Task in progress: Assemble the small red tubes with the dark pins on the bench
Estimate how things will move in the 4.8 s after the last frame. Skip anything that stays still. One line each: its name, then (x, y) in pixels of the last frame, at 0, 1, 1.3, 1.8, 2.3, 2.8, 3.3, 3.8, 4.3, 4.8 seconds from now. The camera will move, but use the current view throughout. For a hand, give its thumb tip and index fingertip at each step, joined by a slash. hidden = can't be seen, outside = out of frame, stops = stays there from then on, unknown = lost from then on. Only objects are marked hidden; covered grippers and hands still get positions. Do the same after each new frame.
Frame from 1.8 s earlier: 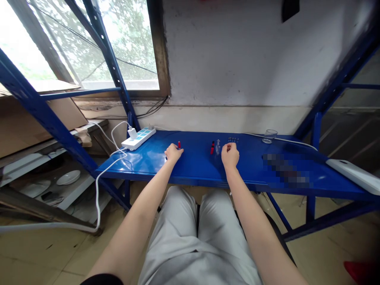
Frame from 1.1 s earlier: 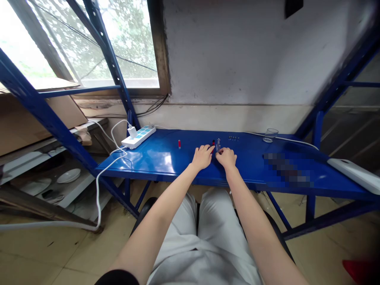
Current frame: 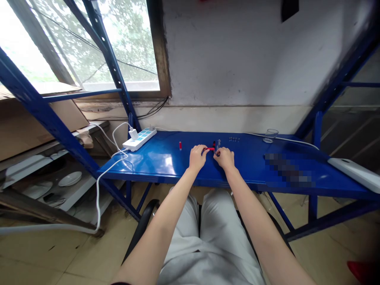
small red tube: (210, 149) (212, 147) (213, 150) (211, 152) (198, 141) (184, 145) stops
left hand: (207, 149)/(208, 149) (210, 152)/(213, 143) (210, 152)/(213, 146) (208, 152)/(210, 151) (198, 139)/(198, 140) (183, 142)/(184, 143) (184, 141)/(183, 142) (184, 141)/(183, 143) (184, 141)/(183, 142) (206, 146)/(209, 142)
right hand: (216, 154)/(217, 156) (214, 154)/(216, 155) (213, 153)/(215, 154) (211, 155)/(212, 156) (210, 154)/(209, 153) (210, 154)/(209, 155) (210, 154)/(209, 155) (210, 154)/(209, 155) (210, 154)/(209, 155) (223, 148)/(221, 152)

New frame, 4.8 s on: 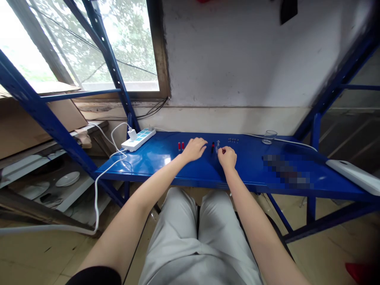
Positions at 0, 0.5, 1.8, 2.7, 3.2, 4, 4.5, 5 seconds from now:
small black tube: (213, 150) hidden (203, 149) (202, 148) (206, 148) (212, 149) (208, 149) (206, 149)
left hand: (205, 147)/(208, 143) (211, 151)/(215, 147) (204, 149)/(205, 147) (203, 147)/(204, 146) (206, 149)/(207, 142) (207, 154)/(213, 143) (207, 149)/(208, 148) (207, 150)/(207, 148)
right hand: (221, 149)/(220, 153) (219, 153)/(219, 153) (215, 152)/(217, 153) (213, 153)/(213, 155) (213, 153)/(213, 155) (213, 151)/(214, 153) (211, 151)/(212, 152) (211, 153)/(212, 145)

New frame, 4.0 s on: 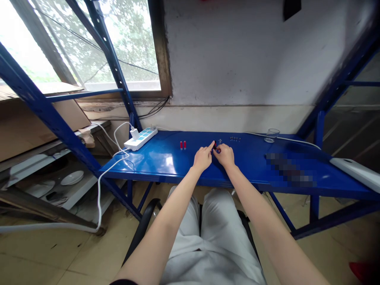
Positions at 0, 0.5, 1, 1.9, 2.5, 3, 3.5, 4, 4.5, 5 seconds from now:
small black tube: (214, 148) (210, 148) (208, 148) (199, 139) (189, 143) (189, 144) (191, 145) stops
left hand: (209, 152)/(215, 142) (209, 148)/(210, 146) (209, 148)/(209, 147) (198, 137)/(198, 137) (187, 142)/(190, 141) (187, 142)/(191, 142) (198, 139)/(200, 137) (211, 151)/(216, 141) (212, 148)/(215, 147) (207, 147)/(207, 146)
right hand: (215, 150)/(217, 152) (214, 150)/(214, 150) (213, 151)/(214, 144) (213, 150)/(212, 143) (213, 150)/(212, 144) (214, 150)/(212, 145) (223, 147)/(222, 145) (222, 151)/(222, 150) (219, 151)/(220, 151) (218, 149)/(218, 150)

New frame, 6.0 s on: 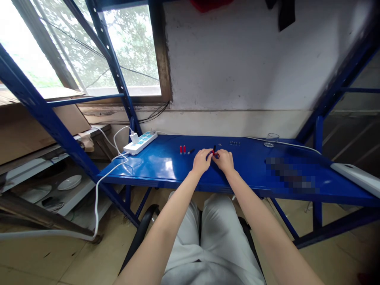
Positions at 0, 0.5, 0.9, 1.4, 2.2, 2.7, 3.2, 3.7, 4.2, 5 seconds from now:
small red tube: (212, 153) (210, 154) (198, 150) (196, 151) (196, 149) stops
small black tube: (214, 147) (214, 147) (214, 147) (214, 147) (214, 147) (212, 149) (210, 152) (208, 154) (203, 153) (203, 152)
small clear plastic tip: hidden hidden hidden hidden hidden (221, 144) (221, 144) (221, 144) (221, 144) (212, 148)
left hand: (211, 155)/(214, 150) (210, 154)/(210, 153) (197, 147)/(198, 145) (195, 148)/(197, 146) (203, 142)/(203, 138) (212, 155)/(217, 145) (212, 150)/(214, 148) (210, 154)/(209, 153) (207, 154)/(205, 153) (206, 151)/(204, 152)
right hand: (214, 155)/(215, 157) (213, 156)/(213, 158) (212, 155)/(212, 154) (213, 155)/(212, 155) (220, 153)/(219, 155) (221, 156)/(218, 154) (217, 156)/(216, 152) (214, 154)/(216, 150) (215, 151)/(216, 149) (218, 148)/(218, 150)

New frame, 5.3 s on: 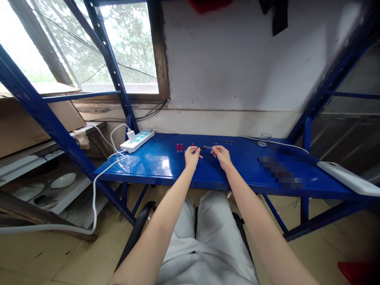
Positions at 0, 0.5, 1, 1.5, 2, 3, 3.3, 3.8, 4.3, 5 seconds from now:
left hand: (200, 148)/(197, 149) (198, 147)/(196, 148) (198, 147)/(196, 148) (204, 150)/(202, 150) (203, 148)/(201, 147) (188, 148)/(191, 149) stops
right hand: (213, 147)/(213, 149) (213, 146)/(213, 148) (213, 147)/(213, 149) (211, 148)/(211, 150) (206, 153)/(206, 153) (198, 152)/(199, 151) (200, 154)/(203, 153) (205, 155)/(205, 158) (205, 156)/(205, 157) (203, 155)/(203, 154)

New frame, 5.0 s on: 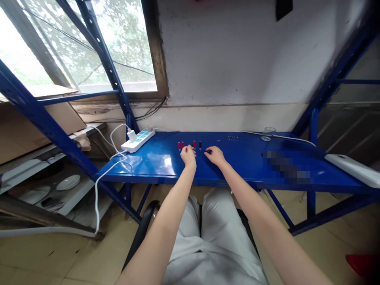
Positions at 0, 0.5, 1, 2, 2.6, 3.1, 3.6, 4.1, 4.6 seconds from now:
small black tube: (200, 144) (201, 145) (203, 149) (209, 148) (209, 147) (207, 149) (210, 147) stops
left hand: (189, 145)/(193, 149) (189, 146)/(193, 149) (200, 145)/(198, 143) (208, 148)/(207, 145) (205, 146)/(207, 150) (203, 144)/(205, 154) (206, 146)/(207, 148) (204, 145)/(204, 154) (208, 146)/(208, 146)
right hand: (205, 153)/(205, 151) (199, 150)/(202, 149) (204, 150)/(205, 151) (216, 143)/(214, 150) (215, 143)/(213, 152) (213, 143)/(213, 152) (216, 142)/(215, 152) (215, 143)/(215, 152) (218, 141)/(217, 152)

